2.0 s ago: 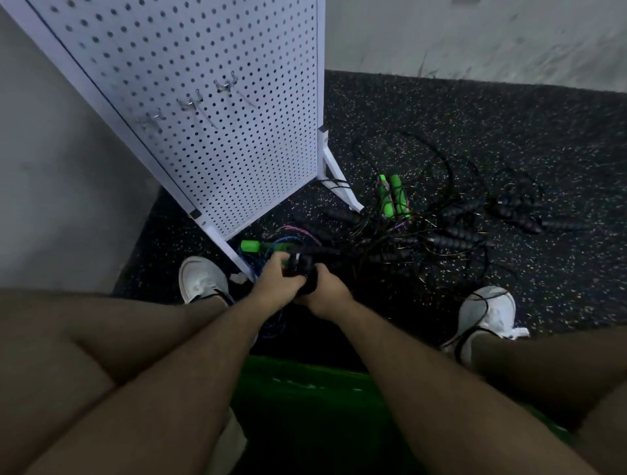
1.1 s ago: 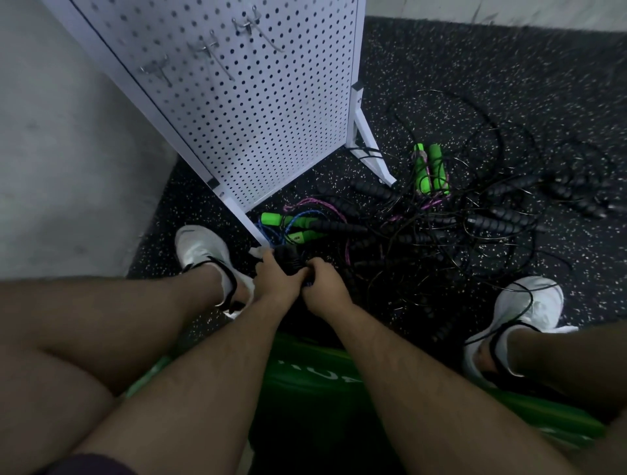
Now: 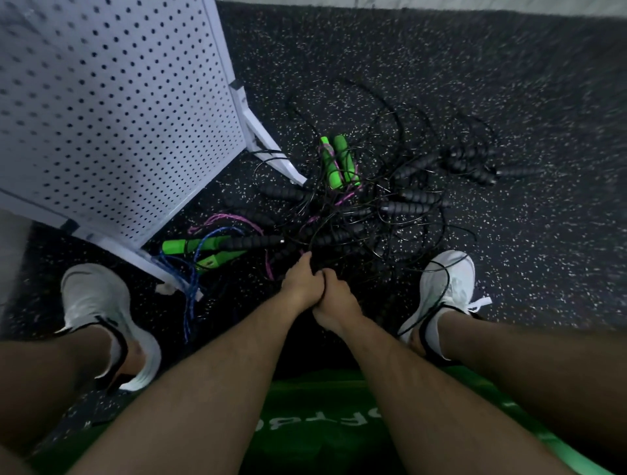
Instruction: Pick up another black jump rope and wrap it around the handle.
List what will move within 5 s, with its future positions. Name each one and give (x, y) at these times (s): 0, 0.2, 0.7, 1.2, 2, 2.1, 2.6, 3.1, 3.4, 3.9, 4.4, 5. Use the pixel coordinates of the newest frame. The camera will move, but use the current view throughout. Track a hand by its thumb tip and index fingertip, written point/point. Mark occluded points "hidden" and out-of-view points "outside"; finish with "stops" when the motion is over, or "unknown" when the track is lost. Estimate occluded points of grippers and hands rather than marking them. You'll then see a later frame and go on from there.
black jump rope with foam handles: (315, 266) (318, 263) (320, 236) (387, 213) (381, 147) (380, 167) (361, 253) (269, 221) (343, 205) (292, 245) (388, 203) (276, 257)
left hand: (319, 271)/(307, 254) (315, 257)/(314, 259) (312, 214)/(320, 217) (342, 31)/(368, 55) outside outside unknown
right hand: (313, 298)/(317, 281) (309, 281)/(313, 273) (333, 228)/(337, 209) (400, 36)/(413, 66) unknown

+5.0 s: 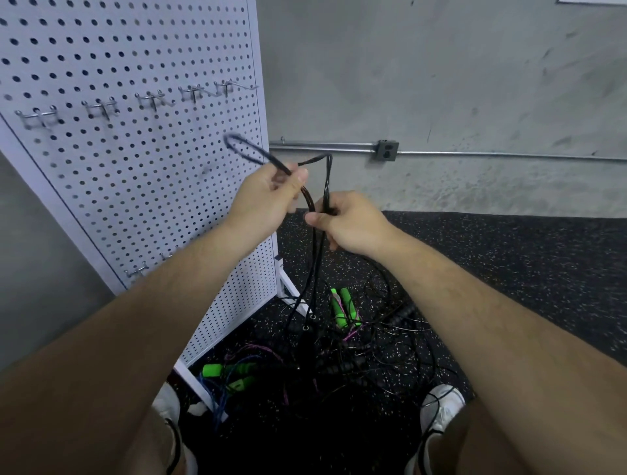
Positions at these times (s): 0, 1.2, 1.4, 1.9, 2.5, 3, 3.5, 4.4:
black jump rope with foam handles: (308, 338) (303, 282) (297, 280) (318, 261) (311, 246) (301, 248) (301, 243) (323, 217)
left hand: (301, 167)/(303, 172) (313, 182)/(322, 194) (310, 169)/(323, 176) (330, 234)/(328, 225) (330, 239)/(306, 218) (327, 234)/(309, 216) (324, 224)/(310, 198) (310, 194)/(302, 182)
right hand: (307, 217)/(312, 221) (303, 241)/(304, 230) (295, 228)/(315, 237) (319, 191)/(332, 207) (320, 188)/(332, 202) (317, 183)/(323, 205) (320, 196)/(320, 208) (336, 245)/(339, 202)

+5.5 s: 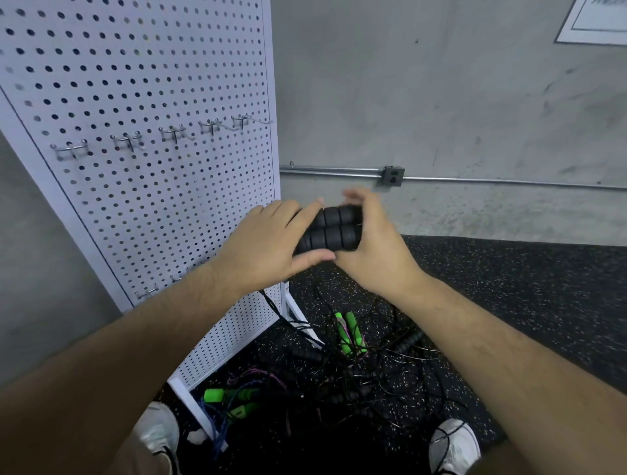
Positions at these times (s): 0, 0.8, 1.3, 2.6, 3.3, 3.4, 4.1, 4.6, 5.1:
black jump rope with foam handles: (323, 229) (296, 234) (299, 248) (299, 270) (286, 231) (285, 231) (314, 277) (317, 259) (295, 235)
left hand: (332, 251)/(314, 198) (299, 257)/(297, 194) (294, 269)/(295, 214) (303, 286)/(300, 244) (295, 249)/(282, 207) (293, 252)/(280, 212) (317, 295)/(316, 250) (316, 281)/(316, 231) (294, 259)/(286, 216)
right hand: (328, 247)/(344, 192) (309, 258)/(306, 272) (313, 254)/(339, 264) (335, 237)/(332, 238) (295, 277)/(304, 300) (295, 279)/(314, 301) (344, 226)/(349, 232) (344, 260)/(336, 265) (301, 276)/(309, 296)

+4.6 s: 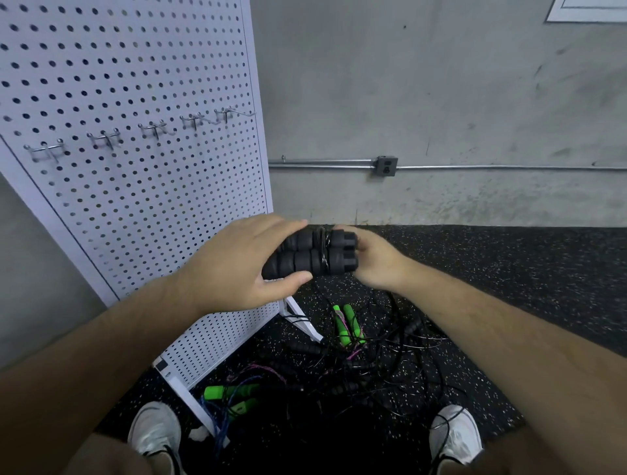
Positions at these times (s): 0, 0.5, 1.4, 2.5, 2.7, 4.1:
black jump rope with foam handles: (306, 252) (283, 229) (314, 271) (279, 257) (293, 267) (285, 251)
left hand: (304, 274)/(303, 223) (283, 253)/(273, 209) (309, 295)/(322, 236) (271, 271)/(286, 230) (280, 283)/(298, 241) (284, 272)/(292, 239)
right hand: (335, 252)/(325, 257) (289, 269)/(298, 289) (327, 230)/(329, 236) (302, 261)/(314, 275) (321, 225)/(328, 236) (301, 242)/(319, 258)

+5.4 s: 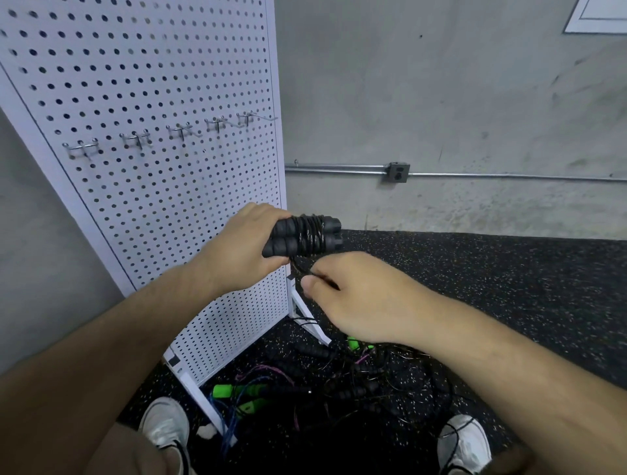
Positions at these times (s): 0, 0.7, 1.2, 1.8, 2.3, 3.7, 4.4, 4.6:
black jump rope with foam handles: (301, 236) (356, 277) (305, 226) (314, 261) (355, 282) (294, 188) (288, 190) (294, 193)
left hand: (291, 259)/(295, 225) (335, 306)/(348, 251) (285, 252)/(288, 208) (303, 277)/(313, 247) (324, 298)/(344, 252) (293, 204)/(305, 189) (269, 193)/(284, 177) (275, 196)/(289, 180)
right hand: (302, 274)/(328, 300) (361, 224)/(362, 231) (285, 276)/(289, 300) (320, 226)/(329, 236) (360, 226)/(358, 229) (295, 235)/(300, 188) (336, 219)/(323, 212) (330, 227)/(316, 213)

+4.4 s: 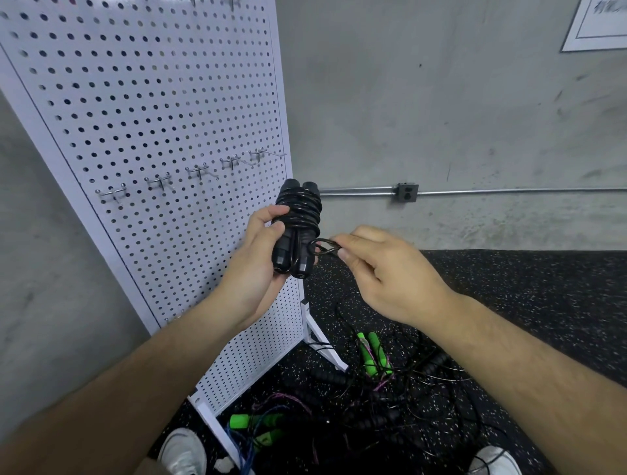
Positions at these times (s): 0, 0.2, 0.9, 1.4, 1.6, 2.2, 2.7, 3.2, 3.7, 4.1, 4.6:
black jump rope with foam handles: (298, 223) (304, 226) (309, 233) (310, 236) (302, 230) (305, 230) (304, 233) (308, 235) (307, 238) (308, 238) (322, 236)
left hand: (280, 226)/(293, 211) (286, 229)/(299, 214) (300, 275)/(302, 226) (312, 271)/(308, 223) (305, 264)/(300, 218) (308, 263)/(303, 216) (296, 276)/(302, 220) (297, 276)/(306, 225) (307, 272)/(306, 223) (309, 272)/(310, 229) (319, 283)/(324, 234)
right hand: (344, 249)/(332, 242) (339, 257)/(325, 243) (329, 260)/(322, 258) (329, 266)/(324, 259) (324, 277)/(324, 265) (334, 261)/(324, 256) (328, 253)/(322, 259) (327, 254)/(324, 263) (329, 263)/(316, 257) (325, 259)/(316, 263) (321, 266)/(305, 254)

